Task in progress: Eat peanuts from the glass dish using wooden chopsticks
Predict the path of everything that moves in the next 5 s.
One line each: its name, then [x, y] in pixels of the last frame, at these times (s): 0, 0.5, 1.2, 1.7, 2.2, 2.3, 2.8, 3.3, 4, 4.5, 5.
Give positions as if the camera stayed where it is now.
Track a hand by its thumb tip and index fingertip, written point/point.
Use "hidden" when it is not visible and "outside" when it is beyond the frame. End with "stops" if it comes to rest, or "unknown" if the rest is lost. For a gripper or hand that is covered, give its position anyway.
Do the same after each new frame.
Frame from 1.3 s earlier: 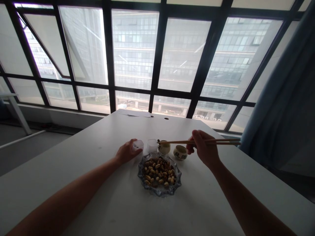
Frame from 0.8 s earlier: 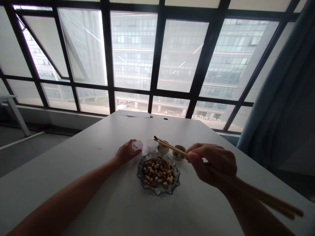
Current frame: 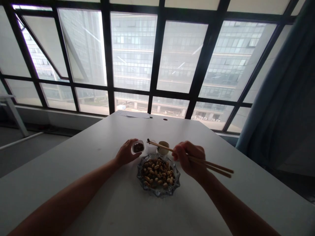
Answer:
pair of wooden chopsticks: [183, 155] [170, 149] [175, 153] [179, 155] [179, 154] [179, 154] [178, 156] [178, 156] [177, 156] [177, 156] [182, 153]
right hand: [176, 146]/[177, 157] [160, 142]/[165, 151] [163, 152]/[173, 160] [168, 148]/[175, 162] [164, 153]/[173, 162] [164, 154]/[173, 162] [163, 158]/[171, 166] [163, 159]/[172, 165] [163, 158]/[171, 165] [162, 156]/[171, 165] [171, 147]/[177, 158]

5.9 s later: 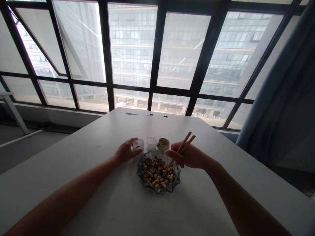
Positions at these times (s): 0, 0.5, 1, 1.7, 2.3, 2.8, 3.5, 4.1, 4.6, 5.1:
pair of wooden chopsticks: [178, 153] [179, 153] [178, 153] [195, 132] [194, 148] [197, 146] [198, 141] [176, 148] [175, 152] [174, 152]
small dark nut: hidden hidden hidden [159, 134] [159, 137] [161, 135] [166, 135] [157, 140] hidden hidden
left hand: [141, 150]/[138, 139] [141, 150]/[138, 139] [141, 150]/[138, 139] [141, 150]/[138, 139] [139, 148]/[137, 138] [138, 147]/[135, 135] [153, 145]/[157, 133] [154, 144]/[155, 131] [151, 146]/[148, 135] [141, 146]/[137, 137]
right hand: [164, 153]/[173, 161] [166, 151]/[175, 160] [165, 152]/[173, 162] [196, 117]/[193, 131] [177, 140]/[186, 151] [182, 136]/[189, 149] [185, 133]/[189, 144] [166, 143]/[172, 150] [162, 148]/[169, 162] [163, 145]/[167, 156]

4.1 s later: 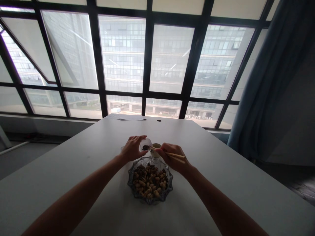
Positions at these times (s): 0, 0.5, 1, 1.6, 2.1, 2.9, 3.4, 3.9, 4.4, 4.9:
pair of wooden chopsticks: [167, 154] [165, 158] [163, 158] [168, 156] [160, 164] [166, 157] [173, 145] [177, 142] stops
small translucent plastic cup: [146, 146] [142, 150] stops
small dark nut: hidden hidden hidden hidden hidden hidden [145, 161] [149, 156] [150, 156] [146, 153]
left hand: [146, 151]/[147, 138] [144, 152]/[141, 141] [133, 154]/[129, 144] stops
right hand: [157, 149]/[163, 155] [152, 155]/[160, 169] [151, 153]/[158, 163] [156, 153]/[164, 163] [145, 169]/[157, 173] [152, 156]/[160, 165] [167, 132]/[169, 146] [172, 129]/[173, 142] [172, 130]/[173, 142] [171, 131]/[170, 143]

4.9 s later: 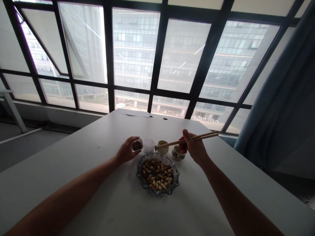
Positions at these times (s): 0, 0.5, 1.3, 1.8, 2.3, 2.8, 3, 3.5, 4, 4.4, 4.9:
pair of wooden chopsticks: [186, 140] [158, 141] [187, 158] [184, 155] [183, 158] [184, 156] [190, 155] [187, 157] [191, 148] [189, 147] [197, 148]
small dark nut: [156, 148] [136, 142] hidden hidden hidden hidden hidden hidden hidden hidden hidden
right hand: [183, 129]/[180, 141] [150, 135]/[154, 144] [177, 147]/[181, 163] [173, 148]/[175, 160] [172, 154]/[176, 163] [171, 152]/[175, 162] [176, 149]/[181, 160] [172, 155]/[179, 166] [188, 136]/[187, 148] [188, 134]/[188, 145] [188, 138]/[188, 150]

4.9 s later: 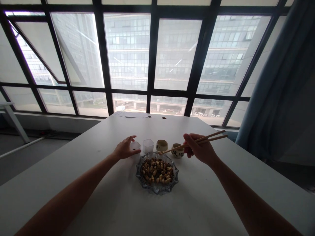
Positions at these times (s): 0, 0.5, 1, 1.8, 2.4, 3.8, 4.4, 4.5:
pair of wooden chopsticks: [192, 144] [195, 142] [202, 138] [198, 142] [189, 152] [179, 155] [177, 159] [180, 158]
pale peanut: [161, 153] [163, 153] [167, 145] hidden hidden hidden hidden hidden
left hand: [140, 150]/[137, 136] [152, 148]/[153, 135] [162, 149]/[161, 136] [166, 153]/[168, 141] [165, 149]/[165, 137] [139, 153]/[136, 142] stops
right hand: [182, 135]/[185, 146] [187, 133]/[188, 145] [194, 129]/[193, 140] [187, 135]/[190, 145] [179, 139]/[184, 154] [165, 150]/[171, 161] [164, 157]/[175, 165] [167, 156]/[176, 165]

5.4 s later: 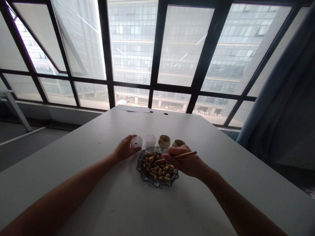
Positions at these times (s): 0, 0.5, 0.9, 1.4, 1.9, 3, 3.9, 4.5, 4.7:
pair of wooden chopsticks: [175, 157] [192, 138] [192, 138] [191, 140] [179, 150] [179, 150] [174, 155] [187, 142] [189, 141]
right hand: [162, 157]/[174, 165] [189, 130]/[188, 139] [192, 129]/[191, 137] [191, 130]/[189, 140] [172, 144]/[175, 154] [171, 143]/[175, 153] [167, 148]/[172, 158] [183, 133]/[183, 143] [185, 132]/[184, 141]

